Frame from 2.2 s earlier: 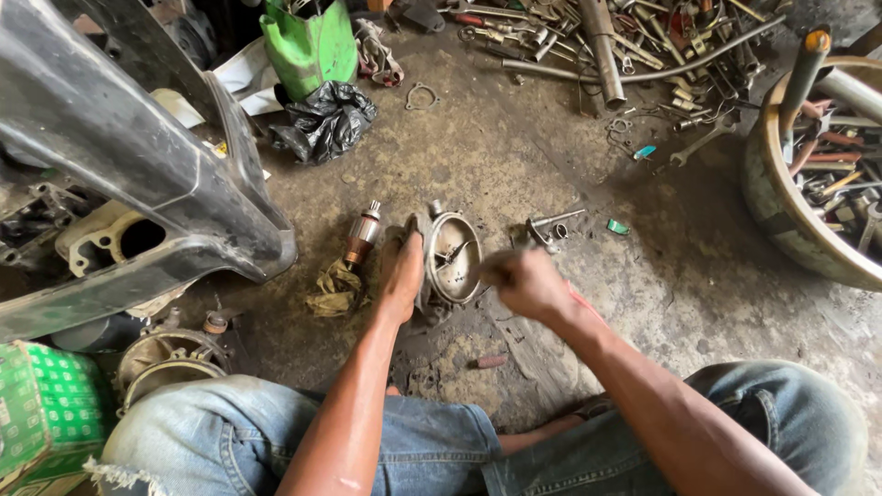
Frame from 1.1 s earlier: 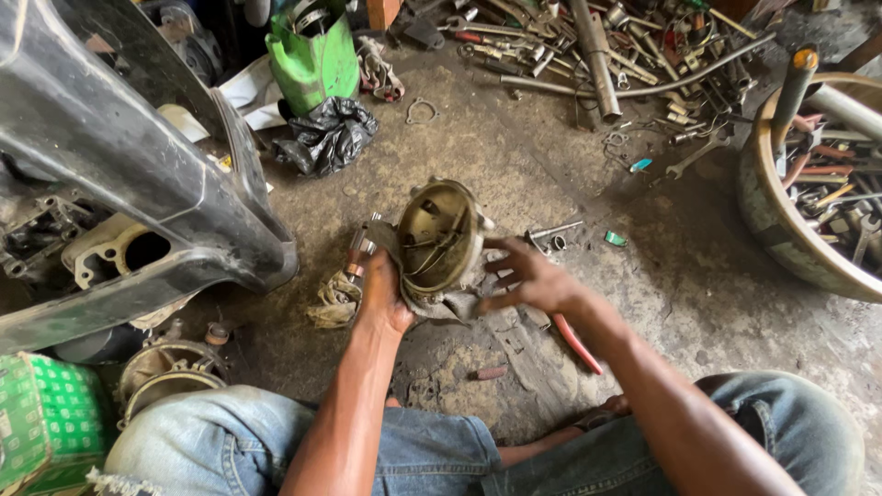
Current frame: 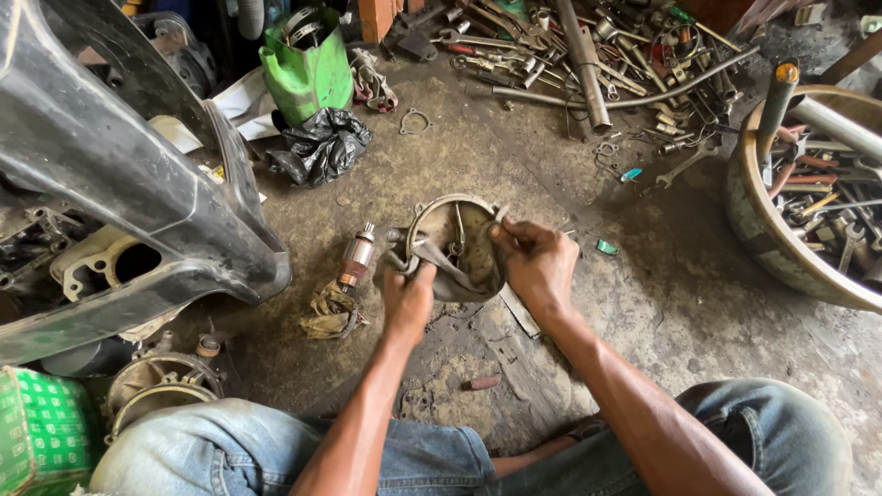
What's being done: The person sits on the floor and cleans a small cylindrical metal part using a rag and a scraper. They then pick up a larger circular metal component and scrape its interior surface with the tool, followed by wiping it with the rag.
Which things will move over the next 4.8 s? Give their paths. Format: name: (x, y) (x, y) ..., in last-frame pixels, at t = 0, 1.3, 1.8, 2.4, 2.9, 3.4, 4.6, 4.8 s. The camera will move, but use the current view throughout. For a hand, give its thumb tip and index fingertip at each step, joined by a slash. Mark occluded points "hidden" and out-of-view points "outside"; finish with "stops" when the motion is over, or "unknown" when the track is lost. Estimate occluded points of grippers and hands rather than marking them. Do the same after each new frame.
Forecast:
round metal housing cover: (455, 245) (432, 248) (438, 257) (417, 234) (459, 243) (441, 248) (406, 260) (383, 250)
dirty grey rag: (452, 273) (443, 288) (451, 291) (445, 269) (463, 277) (442, 276) (462, 264) (441, 241)
left hand: (429, 265)/(430, 264) (405, 258)/(406, 255) (411, 264)/(408, 259) (403, 259)/(399, 244) (428, 254)/(442, 257) (395, 241)/(404, 234) (357, 245)/(417, 226) (321, 245)/(390, 212)
right hand: (501, 231)/(503, 225) (472, 279)/(482, 289) (483, 266)/(489, 270) (519, 231)/(522, 232) (518, 248)/(527, 219) (511, 233)/(480, 225) (447, 321)/(409, 300) (477, 284)/(461, 276)

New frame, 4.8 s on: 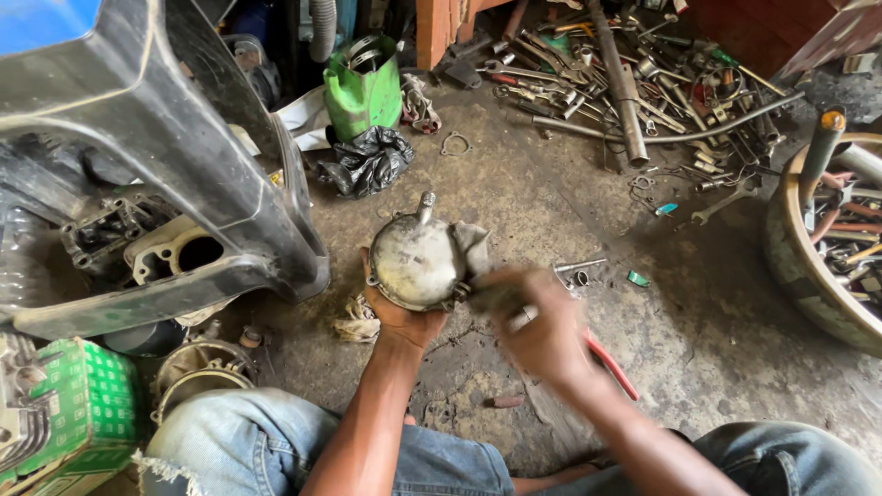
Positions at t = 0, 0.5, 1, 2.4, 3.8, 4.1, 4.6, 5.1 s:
round metal housing cover: (416, 260) (449, 281) (462, 300) (443, 280) (438, 281) (448, 287) (454, 295) (461, 304)
dirty grey rag: (473, 255) (464, 324) (488, 310) (438, 287) (431, 275) (451, 301) (453, 282) (465, 297)
left hand: (359, 251)/(426, 225) (401, 269)/(465, 269) (432, 272)/(472, 261) (402, 304)/(426, 279) (382, 266)/(436, 242) (399, 259)/(460, 255) (425, 262)/(466, 264) (432, 259)/(474, 272)
right hand: (505, 298)/(491, 288) (467, 323)/(452, 281) (450, 291)/(460, 241) (419, 330)/(430, 273) (421, 320)/(415, 271) (454, 327)/(435, 289) (456, 273)/(461, 264) (464, 304)/(464, 284)

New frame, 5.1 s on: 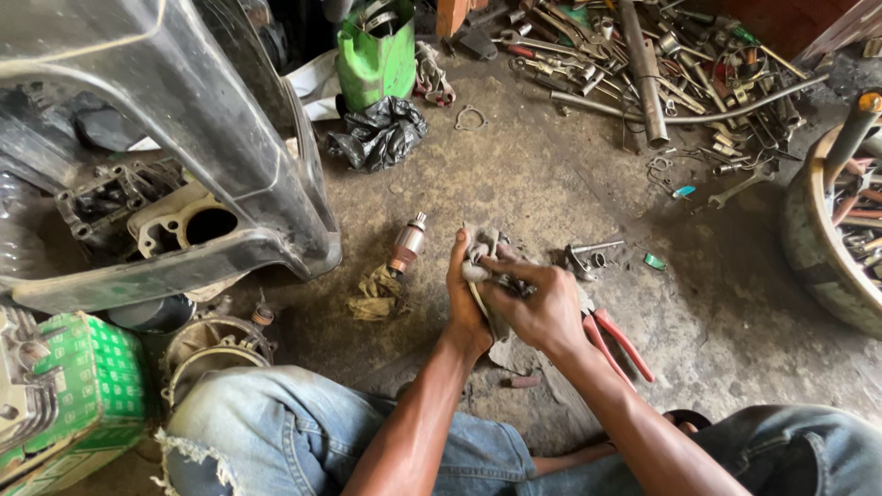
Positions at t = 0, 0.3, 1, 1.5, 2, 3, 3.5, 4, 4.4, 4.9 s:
round metal housing cover: (487, 282) (479, 279) (508, 291) (530, 300) (513, 315) (526, 286) (531, 277) (507, 266) (511, 273) (515, 275)
dirty grey rag: (492, 276) (487, 279) (516, 315) (558, 291) (527, 331) (535, 280) (540, 287) (546, 251) (521, 248) (534, 272)
left hand: (457, 235)/(500, 249) (445, 231)/(483, 240) (502, 260)/(536, 281) (495, 250)/(559, 281) (517, 263)/(542, 287) (516, 263)/(513, 285) (529, 289)/(528, 290) (499, 266)/(508, 257) (509, 267)/(513, 269) (516, 276)/(513, 264)
right hand: (491, 283)/(491, 262) (492, 291)/(484, 279) (517, 264)/(521, 248) (589, 215)/(581, 213) (531, 293)/(528, 272) (551, 270)/(542, 264) (602, 228)/(602, 204) (567, 265)/(548, 221) (533, 263)/(526, 238) (527, 232)/(518, 224)

